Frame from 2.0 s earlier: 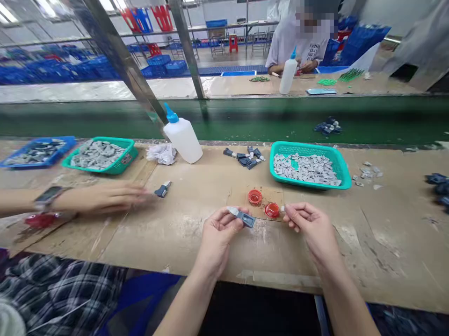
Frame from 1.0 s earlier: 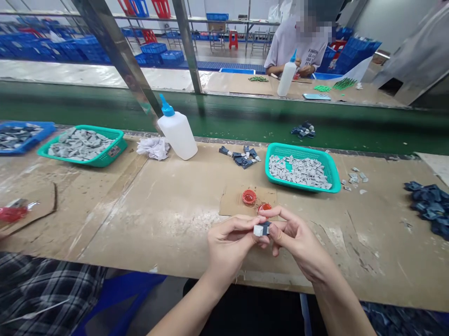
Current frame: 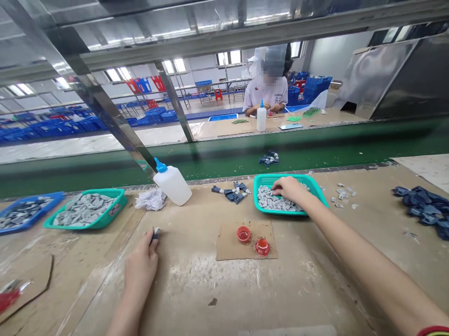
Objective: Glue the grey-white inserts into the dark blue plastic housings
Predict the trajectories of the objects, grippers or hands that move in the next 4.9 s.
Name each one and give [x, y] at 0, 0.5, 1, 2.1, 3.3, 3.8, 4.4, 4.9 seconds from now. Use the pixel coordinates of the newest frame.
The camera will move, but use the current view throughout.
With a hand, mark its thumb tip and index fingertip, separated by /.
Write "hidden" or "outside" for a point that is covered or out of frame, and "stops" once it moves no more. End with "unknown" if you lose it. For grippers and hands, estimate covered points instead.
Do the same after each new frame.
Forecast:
bunch of dark blue housings: [269, 159] [269, 159] [256, 155] [241, 177] hidden hidden hidden hidden
dark blue housing with grey tip: hidden hidden hidden hidden [243, 191] [238, 249] [228, 258] [244, 260]
small grey-white insert: hidden hidden hidden [273, 236] [270, 242] [273, 249] [268, 249] [253, 263]
left hand: [156, 241]/[157, 229] [233, 163]/[234, 156] [263, 166]/[259, 150] [247, 179]/[245, 172] [247, 195]/[243, 191] [247, 254]/[242, 246] [226, 249]/[232, 241] [244, 262]/[241, 252]
right hand: [274, 193]/[272, 191] [276, 194]/[279, 198] unknown

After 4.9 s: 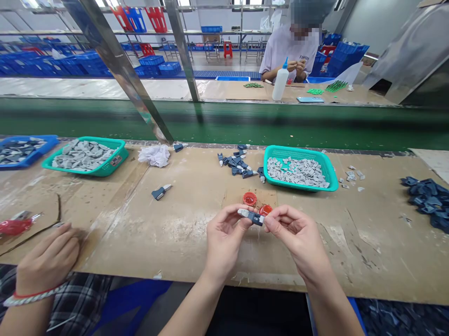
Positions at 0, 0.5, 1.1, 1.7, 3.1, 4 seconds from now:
dark blue housing with grey tip: [251, 217] [257, 226] [240, 208] [191, 203] [207, 171] [224, 209]
small grey-white insert: hidden hidden hidden hidden [280, 208] [270, 211]
left hand: [252, 218]/[248, 209] [258, 226]/[258, 219] [238, 211]/[237, 194] [194, 207]/[196, 195] [205, 168]/[212, 167] [223, 209]/[217, 202]
right hand: [264, 218]/[267, 222] [261, 223]/[269, 223] [259, 182]/[261, 181] [282, 164]/[281, 164] [284, 207]/[281, 208] [271, 210]/[273, 214]

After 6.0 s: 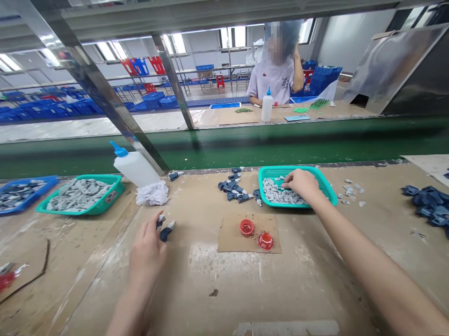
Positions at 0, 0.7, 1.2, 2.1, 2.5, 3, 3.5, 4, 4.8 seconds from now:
dark blue housing with grey tip: hidden hidden [221, 208] [247, 252] [251, 265] [258, 269] [167, 231] [152, 221] [152, 221]
dark blue housing with grey tip: hidden hidden hidden [212, 197] [212, 197] [212, 197] [212, 197] [212, 197] [219, 235]
small grey-white insert: hidden [286, 243] [270, 238] [273, 251] [262, 260] hidden hidden hidden hidden
left hand: [161, 232]/[165, 212] [226, 194]/[230, 191] [219, 209]/[223, 208] [255, 257]/[246, 242] [264, 271]/[251, 255] [269, 277]/[263, 254] [168, 234]/[172, 219] [202, 199]/[200, 190] [222, 239]/[220, 227]
right hand: [282, 185]/[286, 184] [288, 241]/[287, 243] [272, 238]/[274, 242] [276, 249]/[277, 253] [263, 259]/[266, 262] [263, 265]/[265, 260] [281, 189]/[281, 187] [285, 188]/[284, 192] [273, 237]/[276, 242]

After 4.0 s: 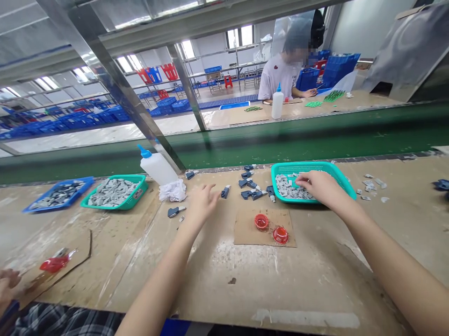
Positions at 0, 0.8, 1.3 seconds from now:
dark blue housing with grey tip: [225, 191] [236, 225] [240, 238]
left hand: [217, 194]/[215, 186] [238, 229]/[236, 219] [244, 241]/[239, 234]
right hand: [299, 183]/[297, 187] [288, 230]/[291, 235] [289, 231]/[293, 236]

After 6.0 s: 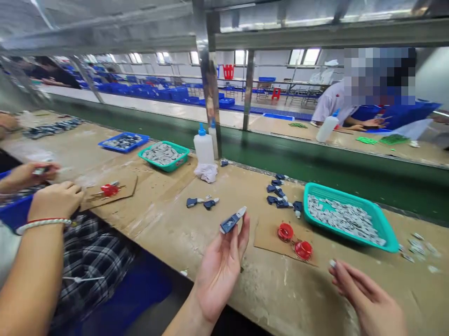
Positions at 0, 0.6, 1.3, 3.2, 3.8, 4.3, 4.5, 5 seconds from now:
dark blue housing with grey tip: [232, 221] [250, 242] [277, 242] [211, 230] [206, 205] [204, 191] stops
dark blue housing with grey tip: hidden hidden hidden hidden hidden hidden [276, 173] [260, 181]
small grey-white insert: [333, 265] [309, 243] [320, 249] hidden hidden hidden hidden hidden
small grey-white insert: hidden hidden hidden hidden hidden hidden [337, 234] [309, 240]
left hand: [223, 230]/[236, 215] [239, 242]/[242, 233] [276, 242]/[276, 232] [216, 240]/[212, 222] [215, 202]/[222, 180] [273, 173]/[272, 168] [286, 166]/[284, 162] [257, 178]/[264, 177]
right hand: [335, 268]/[334, 264] [311, 242]/[312, 243] [322, 248]/[322, 252] unknown

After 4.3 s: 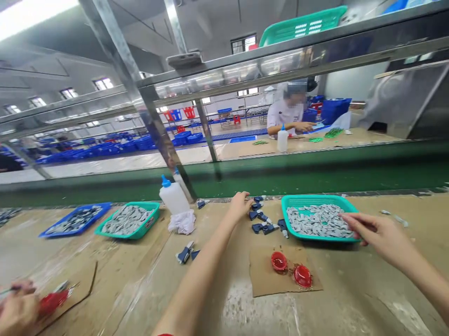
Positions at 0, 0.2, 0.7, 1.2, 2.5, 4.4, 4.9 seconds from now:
dark blue housing with grey tip: hidden [257, 200] [240, 221] [251, 269] [292, 304] hidden hidden
small grey-white insert: hidden [329, 252] [309, 270] [308, 270] hidden hidden hidden
small grey-white insert: hidden hidden hidden hidden hidden [318, 269] [307, 267]
left hand: [254, 201]/[252, 196] [263, 190]/[261, 187] [236, 218]/[243, 214] [246, 268]/[251, 259] [292, 304]/[288, 278] unknown
right hand: [344, 220]/[344, 220] [334, 257]/[330, 256] [310, 266]/[314, 275] [308, 265]/[315, 276] [296, 303]/[302, 305] [319, 267]/[321, 269] [308, 266]/[313, 270]

